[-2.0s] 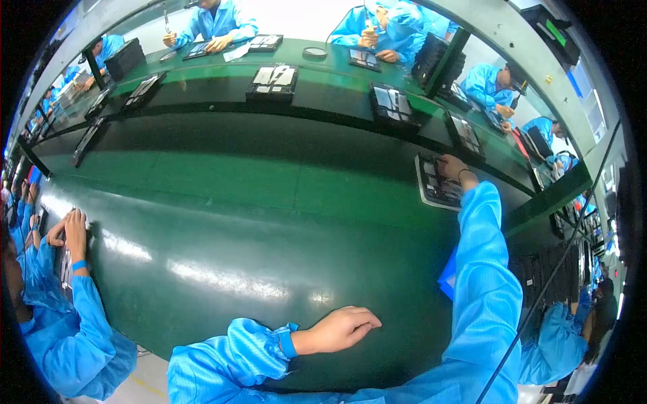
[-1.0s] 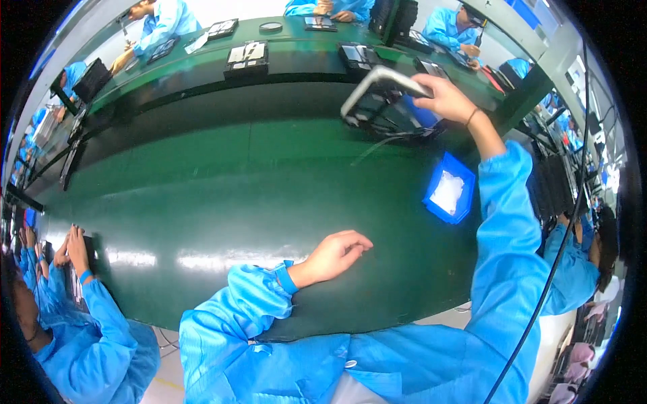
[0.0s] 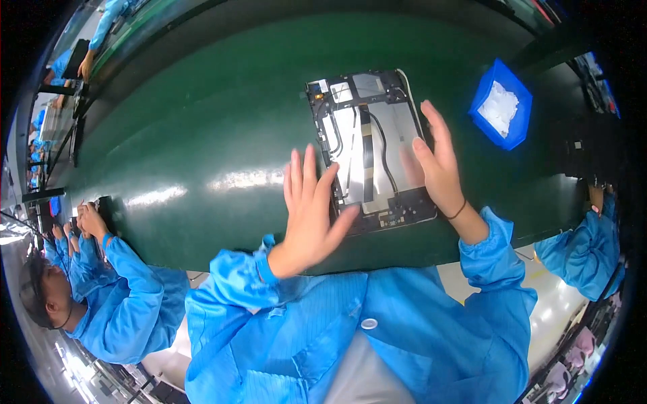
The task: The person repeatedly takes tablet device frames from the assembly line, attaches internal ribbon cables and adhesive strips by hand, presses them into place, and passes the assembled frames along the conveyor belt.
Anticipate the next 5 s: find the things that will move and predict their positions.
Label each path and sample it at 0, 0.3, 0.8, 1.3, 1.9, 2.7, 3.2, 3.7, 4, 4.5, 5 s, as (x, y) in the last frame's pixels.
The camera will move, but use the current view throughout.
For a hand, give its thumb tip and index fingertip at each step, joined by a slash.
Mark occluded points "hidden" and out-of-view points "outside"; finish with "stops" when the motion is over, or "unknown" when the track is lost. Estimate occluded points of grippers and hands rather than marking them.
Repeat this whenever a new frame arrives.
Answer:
left hand: (351, 209)/(333, 164) (365, 179)/(365, 171) (358, 216)/(364, 214) (366, 164)/(366, 155) (361, 163)/(359, 155) (367, 161)/(365, 152) (377, 199)/(389, 192) (377, 210)/(390, 209) (379, 217)/(389, 218) (379, 222)/(393, 221) (390, 180)/(396, 174)
right hand: (417, 140)/(422, 108) (411, 160)/(402, 143) (376, 204)/(375, 192) (513, 110)/(521, 96) (392, 242)/(374, 209) (393, 198)/(403, 192) (397, 201)/(400, 193) (404, 201)/(402, 197) (399, 201)/(401, 196) (411, 185)/(414, 181) (519, 104)/(523, 96)

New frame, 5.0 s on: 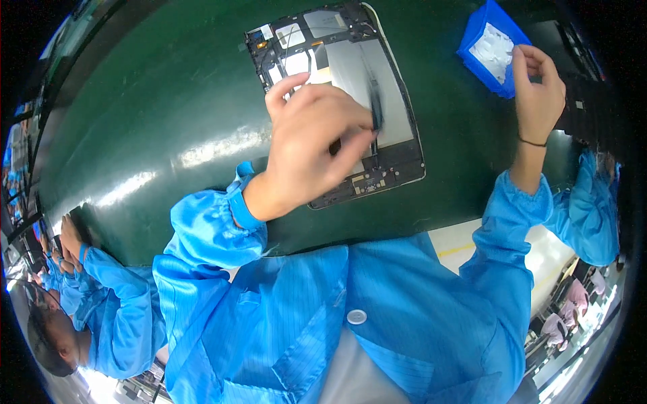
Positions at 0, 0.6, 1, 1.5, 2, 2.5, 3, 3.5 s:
tablet frame with white-edged backing: (339, 103) (339, 103) (339, 103) (339, 103) (339, 103) (339, 103) (309, 102) (290, 65)
left hand: (365, 138)/(372, 131) (348, 116)/(341, 110) (353, 117)/(336, 111) (354, 116)/(337, 110) (349, 115)/(336, 107) (341, 116)/(331, 95) (292, 114)/(241, 67) (249, 125)/(223, 89)
right hand: (518, 51)/(522, 44) (389, 173)/(381, 163) (385, 167)/(382, 158) (385, 165)/(383, 157) (381, 163)/(380, 156) (372, 169)/(369, 157) (364, 131)/(352, 89) (356, 63)/(360, 21)

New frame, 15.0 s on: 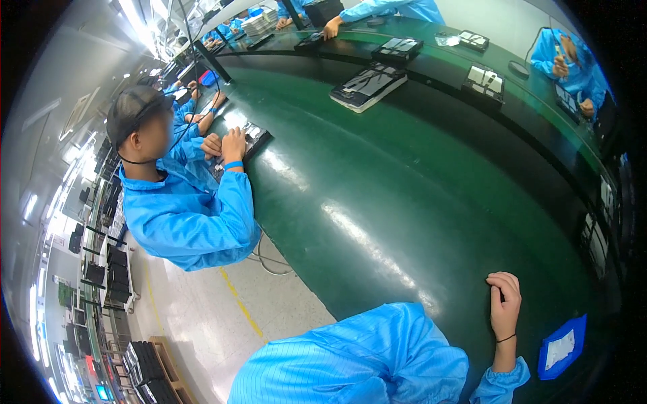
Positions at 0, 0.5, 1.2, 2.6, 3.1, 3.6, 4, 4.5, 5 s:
black tablet frame with ribbon cables: (593, 245) (593, 245) (599, 239) (530, 264) (474, 302) stops
left hand: outside outside (477, 385)/(473, 382) (477, 319)/(484, 240) (423, 339)/(447, 291) (429, 332)/(435, 340) (423, 333)/(431, 340) (414, 339)/(421, 347) (445, 321)/(453, 319)
right hand: (496, 286)/(491, 283) (490, 275)/(486, 270) (611, 240)/(616, 238) (561, 267)/(555, 258) (492, 328)/(522, 312) (453, 339)/(459, 327) (456, 332)/(457, 325) (465, 333)/(467, 325) (464, 333)/(466, 325)

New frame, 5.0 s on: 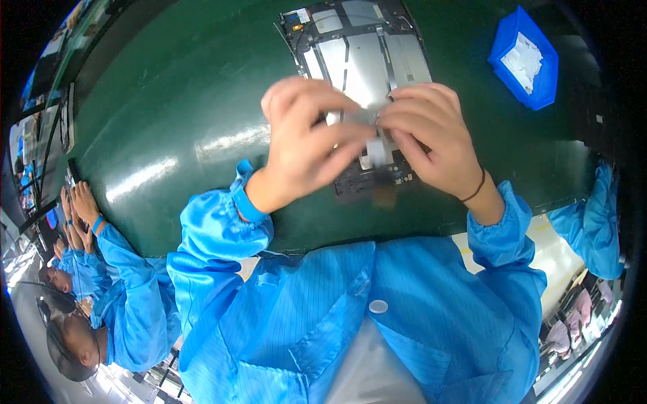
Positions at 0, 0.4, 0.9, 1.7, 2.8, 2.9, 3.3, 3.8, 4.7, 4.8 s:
left hand: (358, 142)/(361, 134) (361, 109)/(357, 100) (361, 111)/(350, 101) (347, 98)/(335, 52) (341, 140)/(332, 100) (340, 132)/(302, 80) (339, 124)/(303, 71) (380, 111)/(367, 80) (378, 175)/(402, 168) (379, 178)/(400, 175)
right hand: (398, 132)/(388, 123) (399, 151)/(385, 139) (393, 179)/(379, 163) (392, 173)/(368, 150) (406, 99)/(405, 63) (404, 100)/(417, 54) (412, 104)/(420, 60) (408, 127)/(414, 124) (409, 154)/(409, 144) (409, 153)/(409, 147)

